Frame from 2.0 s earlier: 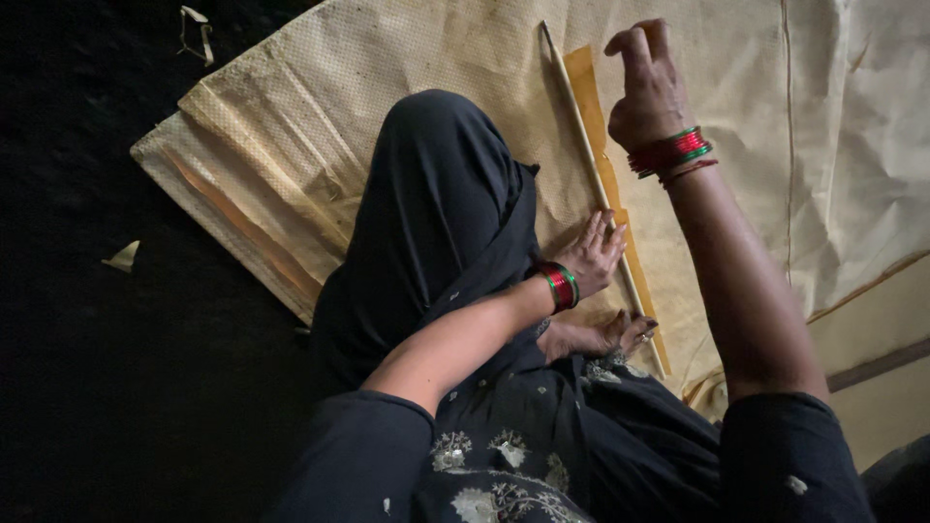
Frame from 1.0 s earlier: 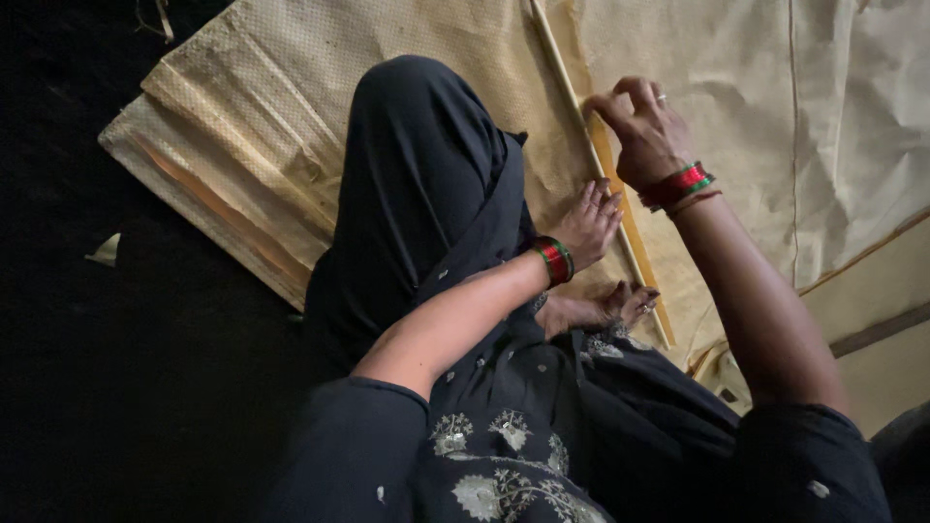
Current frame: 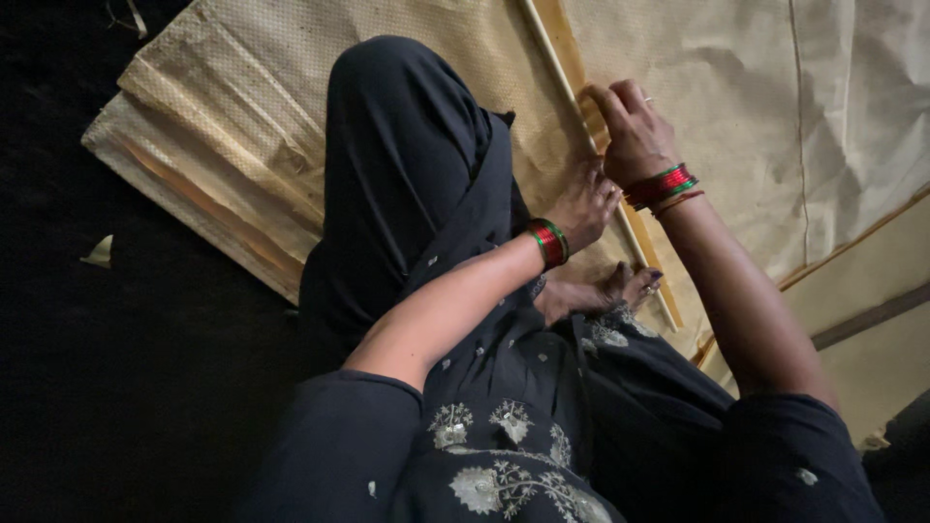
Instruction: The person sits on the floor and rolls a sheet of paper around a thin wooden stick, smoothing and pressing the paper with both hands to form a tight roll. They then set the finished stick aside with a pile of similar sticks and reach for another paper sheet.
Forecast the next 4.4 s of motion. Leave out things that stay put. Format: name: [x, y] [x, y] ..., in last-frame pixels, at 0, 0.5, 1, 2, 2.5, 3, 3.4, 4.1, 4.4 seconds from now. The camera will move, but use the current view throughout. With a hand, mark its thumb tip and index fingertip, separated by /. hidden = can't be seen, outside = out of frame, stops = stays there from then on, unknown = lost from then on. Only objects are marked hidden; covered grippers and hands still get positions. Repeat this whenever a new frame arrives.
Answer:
thin stick wrapped in tan paper: [596, 153] [597, 160] [595, 162] [594, 169] [590, 170] [589, 171] [552, 146] [528, 142] [539, 150]
left hand: [614, 205]/[622, 182] [609, 207]/[621, 178] [605, 210]/[619, 180] [602, 210]/[612, 186] [589, 212]/[608, 188] [575, 208]/[595, 179] [563, 188]/[572, 176] [525, 188]/[547, 170] [529, 192]/[555, 169]
right hand: [604, 142]/[588, 96] [620, 139]/[596, 105] [620, 118]/[591, 93] [612, 152]/[596, 123] [622, 173]/[598, 147] [629, 205]/[609, 177] [730, 354]/[727, 349] [698, 338]/[727, 329] [730, 341]/[756, 341]

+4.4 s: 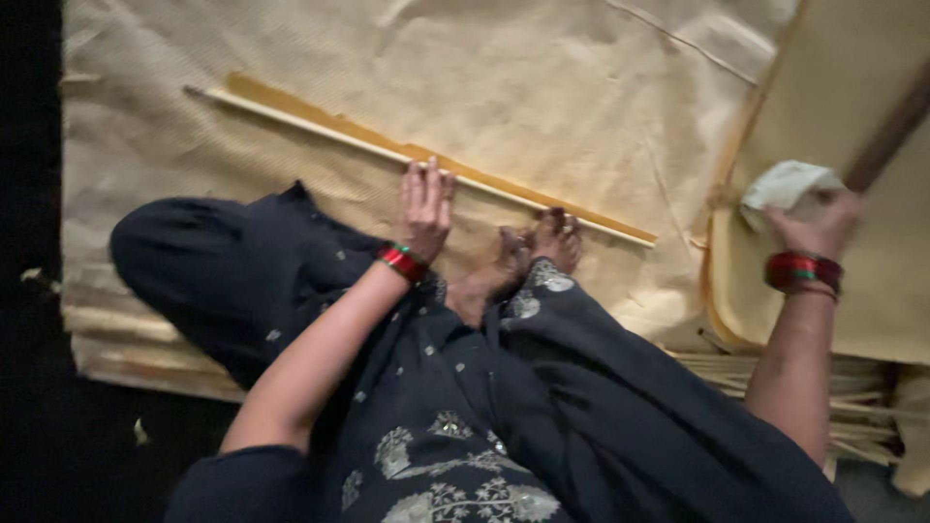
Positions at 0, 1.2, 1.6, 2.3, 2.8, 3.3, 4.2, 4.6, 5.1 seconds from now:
thin stick wrapped in tan paper: [421, 164] [420, 151] [421, 153] [409, 158] [405, 160] [398, 163] stops
left hand: [441, 201]/[446, 169] [459, 193]/[463, 160] [458, 196]/[462, 163] [449, 199]/[453, 167] [442, 200]/[447, 170] [438, 203]/[444, 173] [432, 202]/[437, 173] stops
right hand: [771, 203]/[804, 185] [498, 155]/[466, 151] [515, 170]/[485, 167] [566, 195]/[542, 193] [595, 203]/[565, 203] [633, 217]/[590, 217] [675, 246]/[634, 235] [757, 229]/[810, 223] [751, 213]/[777, 189]

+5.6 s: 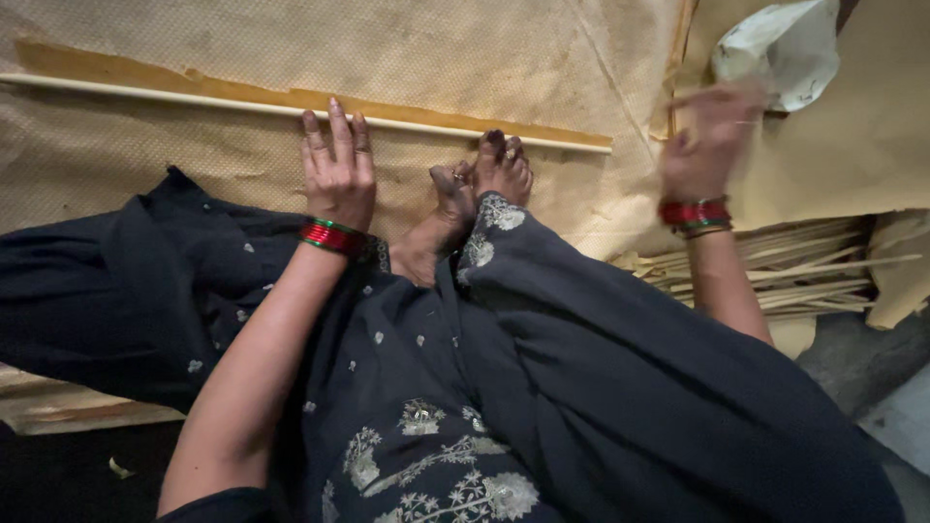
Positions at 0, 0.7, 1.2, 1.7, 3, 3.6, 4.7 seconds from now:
thin stick wrapped in tan paper: [305, 113] [302, 113] [302, 113] [303, 110] [309, 102] [321, 101] [350, 115]
left hand: [357, 149]/[353, 112] [356, 148]/[350, 112] [355, 146]/[350, 113] [361, 147]/[356, 114] [378, 142]/[369, 104] [382, 141]/[375, 102] [364, 133]/[351, 85]
right hand: [692, 126]/[691, 99] [631, 151]/[592, 141] [617, 135]/[591, 134] [622, 137]/[592, 134] [480, 118]/[462, 114] [446, 94]/[409, 92] [385, 96]/[409, 19]

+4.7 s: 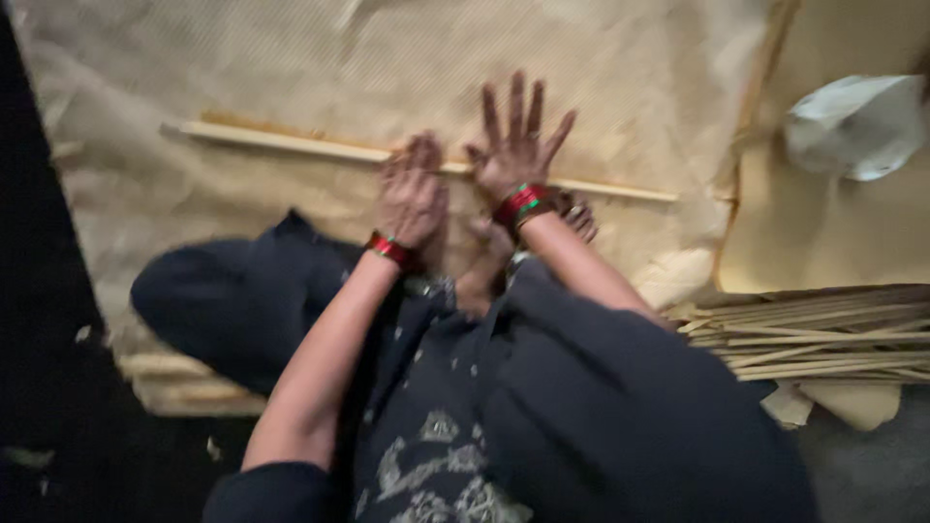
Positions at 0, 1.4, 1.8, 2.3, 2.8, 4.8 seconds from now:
thin stick wrapped in tan paper: [429, 163] [462, 1] [443, 191] [424, 157] [432, 107] [435, 68]
left hand: [438, 177]/[432, 137] [455, 8]/outside [390, 168]/[370, 147] [320, 99]/[253, 61] [290, 130]/[242, 94] [353, 28]/outside
right hand: [460, 147]/[487, 86] outside [583, 178]/[631, 142] [614, 98]/[670, 56] [613, 138]/[650, 83] [629, 49]/outside

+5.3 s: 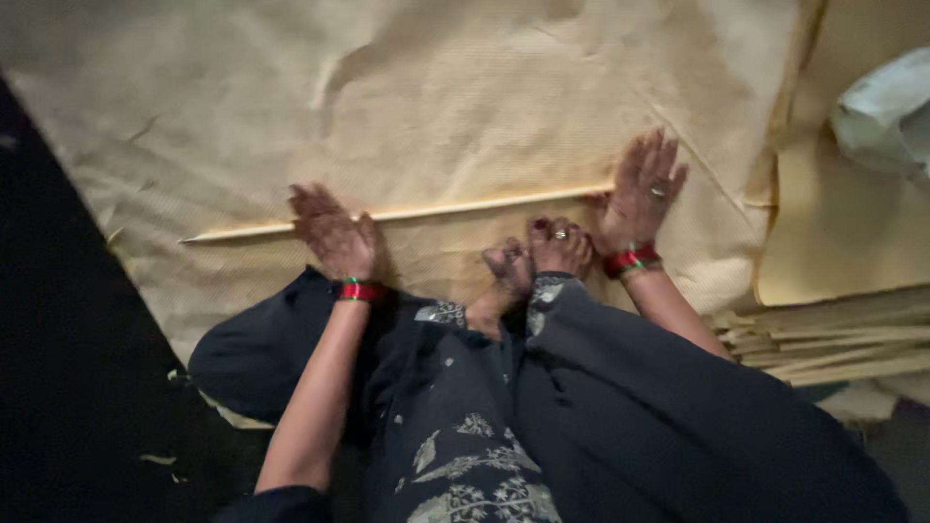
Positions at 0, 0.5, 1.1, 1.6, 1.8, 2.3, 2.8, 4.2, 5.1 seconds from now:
thin stick wrapped in tan paper: [429, 212] [422, 135] [423, 194] [436, 131] [438, 176] [470, 169] [448, 108] [440, 197] [453, 144]
left hand: [361, 209]/[311, 185] [303, 63]/[241, 21] [397, 181]/[345, 148] [367, 37]/outside [387, 154]/[336, 110] [330, 181]/[274, 165] [278, 91]/[200, 66] [378, 206]/[328, 175] [372, 122]/[318, 81]
right hand: [602, 184]/[648, 135] [595, 28]/outside [594, 181]/[650, 132] [587, 68]/outside [558, 180]/[628, 117] [563, 154]/[623, 94] unknown

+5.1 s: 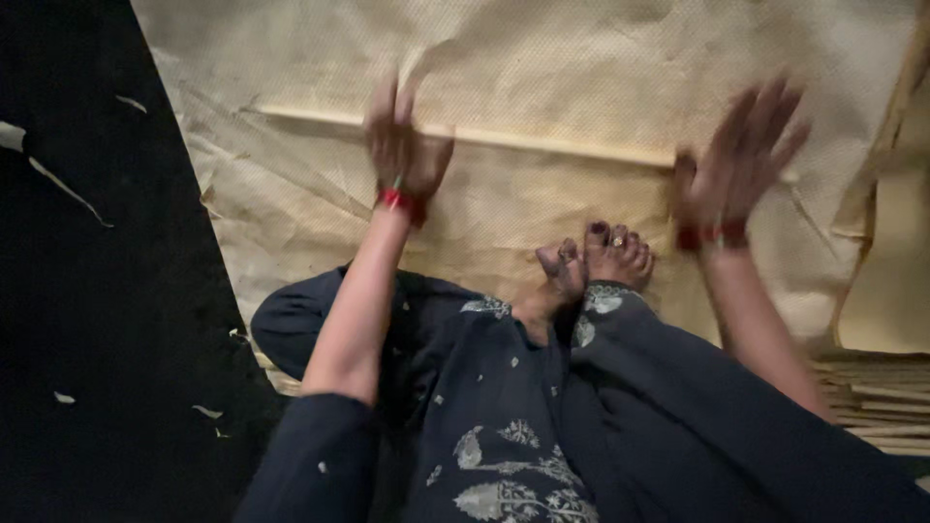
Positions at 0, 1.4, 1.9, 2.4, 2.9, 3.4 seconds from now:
thin stick wrapped in tan paper: [523, 142] [489, 203] [510, 134] [545, 195] [551, 134] [534, 189]
left hand: [449, 115]/[404, 73] [469, 195]/[424, 162] [471, 57]/[422, 12] [417, 176]/[376, 153] [383, 68]/[333, 28] [397, 175]/[374, 158]
right hand: [684, 146]/[757, 85] [658, 202]/[725, 157] [680, 72]/outside [644, 186]/[703, 142] [683, 43]/outside [653, 157]/[706, 111]

